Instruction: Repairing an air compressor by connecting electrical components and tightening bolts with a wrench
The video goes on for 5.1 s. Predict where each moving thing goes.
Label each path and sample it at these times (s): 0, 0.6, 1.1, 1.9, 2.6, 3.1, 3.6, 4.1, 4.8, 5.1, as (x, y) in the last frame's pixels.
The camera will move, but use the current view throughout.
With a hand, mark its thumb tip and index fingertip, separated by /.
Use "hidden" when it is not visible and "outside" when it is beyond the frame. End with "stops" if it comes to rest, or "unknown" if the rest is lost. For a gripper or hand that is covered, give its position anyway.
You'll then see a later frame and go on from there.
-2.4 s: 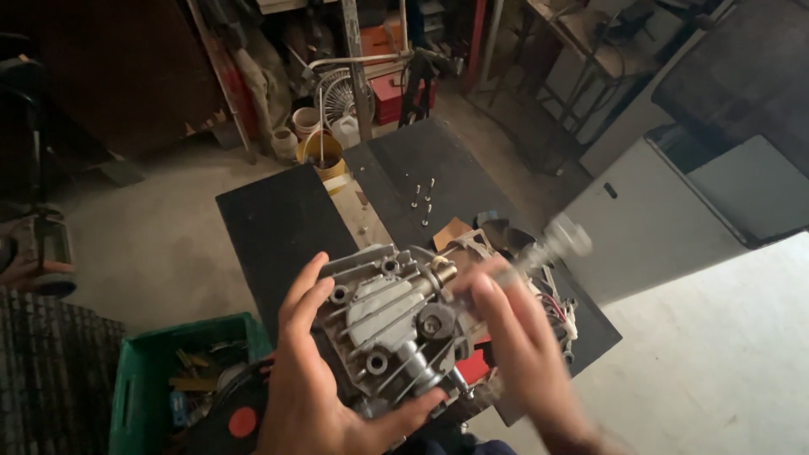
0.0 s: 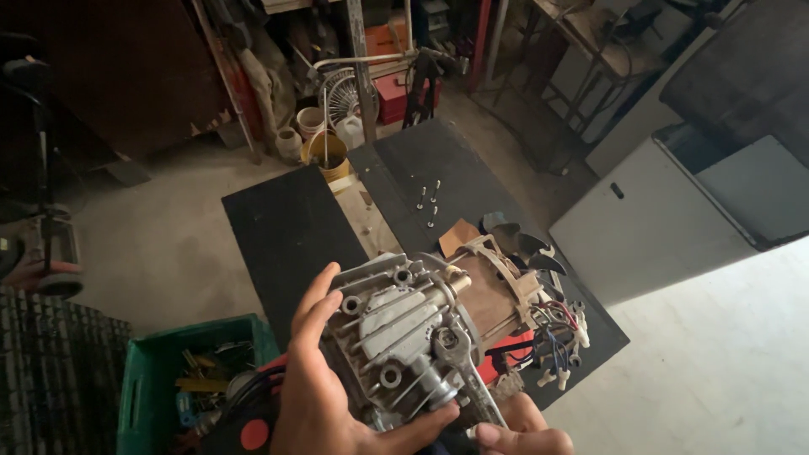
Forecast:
large steel open-end wrench: (493, 421) (523, 305) (359, 302) (555, 396) (518, 290) (345, 391) (571, 329) (522, 406) (427, 254) (362, 374)
left hand: (448, 414)/(330, 293) (447, 408)/(334, 290) (441, 409)/(329, 296) (446, 415)/(335, 300) (445, 413)/(336, 296) (440, 405)/(368, 314) (443, 415)/(335, 295) (445, 418)/(335, 297) (449, 415)/(340, 300) (440, 403)/(333, 286)
right hand: (471, 408)/(492, 440) (526, 293)/(507, 303) (349, 317)/(351, 317) (565, 409)/(568, 402) (515, 280)/(498, 297) (346, 405)/(341, 395) (587, 324)/(573, 326) (532, 427)/(545, 423) (426, 249)/(406, 245) (389, 385)/(360, 380)

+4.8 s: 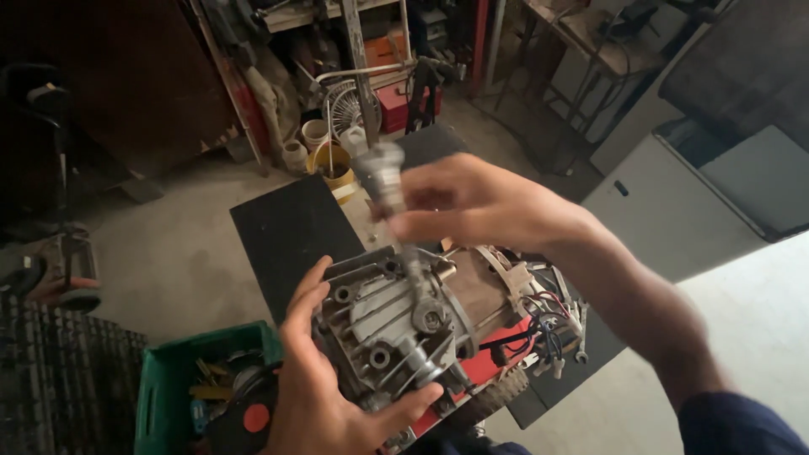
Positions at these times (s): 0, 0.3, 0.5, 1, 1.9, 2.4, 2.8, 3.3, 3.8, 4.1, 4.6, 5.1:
large steel open-end wrench: (404, 243) (330, 342) (525, 214) (514, 301) (478, 263) (332, 304) (443, 397) hidden outside outside outside (653, 311)
long cylinder head bolt: (431, 321) (430, 322) (429, 322) (429, 322) (431, 319) (427, 321) (423, 323) (423, 323) (423, 323) (413, 325) hidden hidden
left hand: (431, 394)/(326, 288) (425, 386)/(323, 278) (427, 393)/(322, 286) (427, 395)/(322, 285) (431, 394)/(323, 286) (428, 391)/(316, 281) (430, 401)/(323, 287) (412, 364)/(386, 317) (418, 338)/(416, 328) (418, 334)/(405, 335) (417, 324)/(382, 337) (406, 325)/(388, 307)
right hand: (400, 235)/(388, 236) (356, 351)/(333, 351) (527, 229)/(511, 222) (550, 332)/(536, 330) (486, 249)/(475, 264) (327, 323)/(291, 307) outside/(419, 451) (791, 390)/(700, 375) (755, 361)/(698, 367) (746, 336)/(706, 342) (761, 305)/(726, 306) (606, 309)/(597, 314)

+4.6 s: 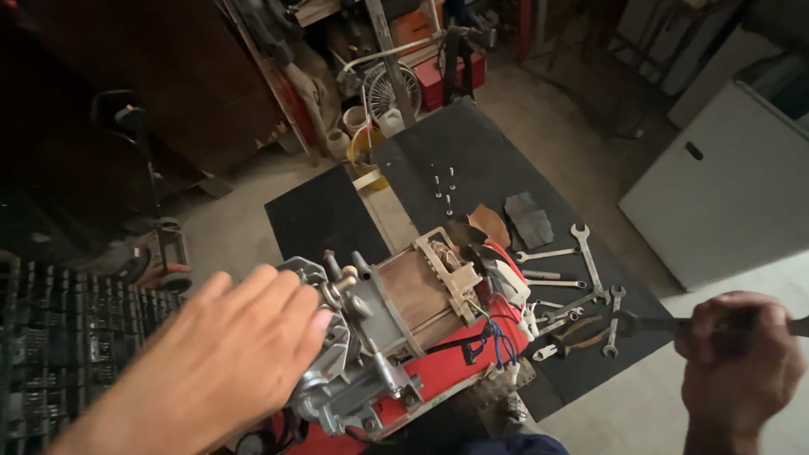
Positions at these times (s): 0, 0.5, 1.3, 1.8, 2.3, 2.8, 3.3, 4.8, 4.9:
large steel open-end wrench: (720, 326) (617, 314) (573, 319) (547, 322) (547, 322) (547, 322) (547, 322) hidden hidden
left hand: (316, 330)/(292, 340) (326, 327)/(325, 307) (346, 318)/(305, 336) (346, 329)/(286, 346) (326, 337)/(309, 302) (334, 328)/(305, 328) (337, 322)/(293, 341) (298, 422)/(199, 276) (297, 410)/(204, 273)
right hand: (764, 310)/(720, 310) (622, 301)/(613, 306) (552, 305)/(562, 306) (586, 254)/(595, 262) (535, 177)/(540, 168) (514, 233)/(516, 226) (530, 246)/(526, 241) (300, 349)/(315, 326) (299, 349)/(312, 327)

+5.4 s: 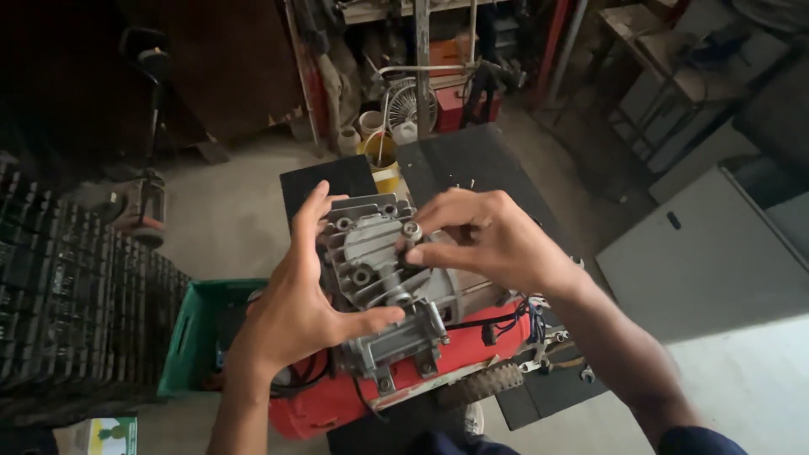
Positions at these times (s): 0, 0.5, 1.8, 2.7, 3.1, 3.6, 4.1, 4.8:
left hand: (397, 317)/(322, 186) (397, 318)/(328, 187) (421, 244)/(414, 243) (428, 246)/(426, 242) (439, 259)/(418, 228) (441, 240)/(411, 243) (437, 240)/(420, 239) (444, 240)/(410, 239)
right hand: (411, 263)/(414, 253) (411, 261)/(409, 245) (409, 272)/(414, 208) (414, 248)/(403, 191) (417, 251)/(398, 191) (410, 257)/(400, 190) (408, 264)/(401, 186) (415, 254)/(406, 187)

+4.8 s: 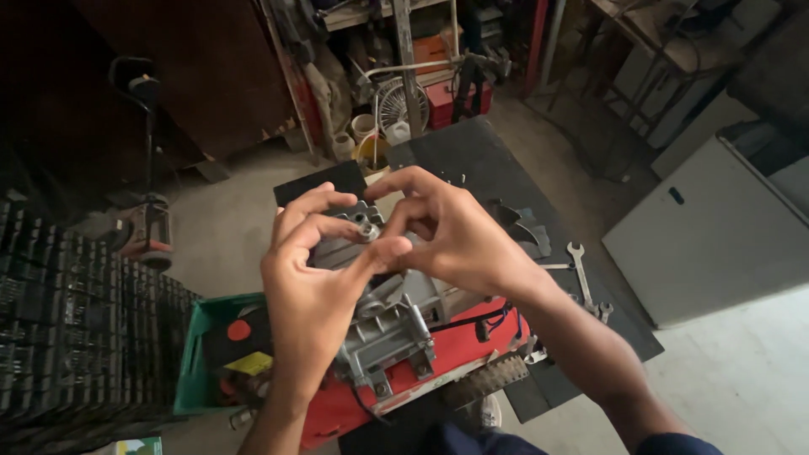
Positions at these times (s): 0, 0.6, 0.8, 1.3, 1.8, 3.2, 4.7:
left hand: (401, 245)/(370, 247) (396, 239)/(370, 244) (389, 253)/(379, 229) (395, 247)/(377, 224) (399, 244)/(367, 245) (393, 240)/(370, 259) (389, 242)/(374, 240)
right hand: (379, 260)/(365, 195) (383, 260)/(365, 200) (380, 253)/(358, 192) (389, 252)/(360, 189) (383, 255)/(358, 181) (375, 269)/(356, 177) (368, 258)/(353, 185)

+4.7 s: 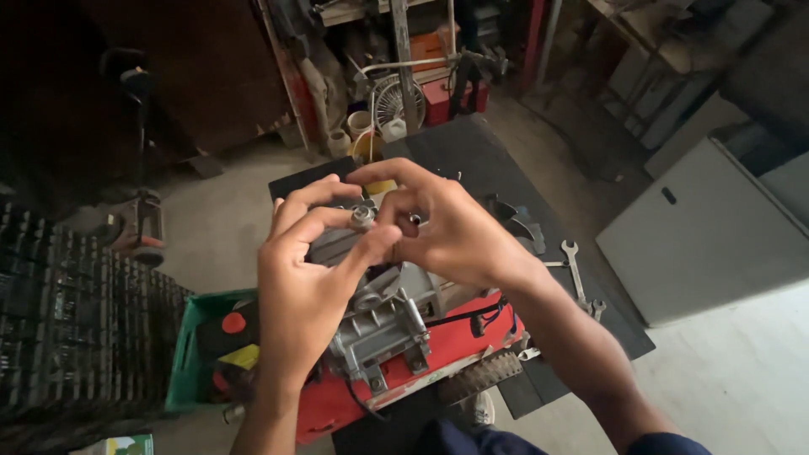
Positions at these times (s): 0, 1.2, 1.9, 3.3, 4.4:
long cylinder head bolt: (363, 217) (384, 203) (386, 206) (370, 213) (359, 214)
left hand: (388, 233)/(373, 231) (373, 239)/(379, 224) (377, 238)/(373, 220) (394, 243)/(375, 220) (381, 217)/(359, 224)
right hand: (366, 249)/(352, 177) (395, 239)/(394, 243) (399, 250)/(408, 239) (376, 243)/(377, 252) (367, 267)/(379, 245)

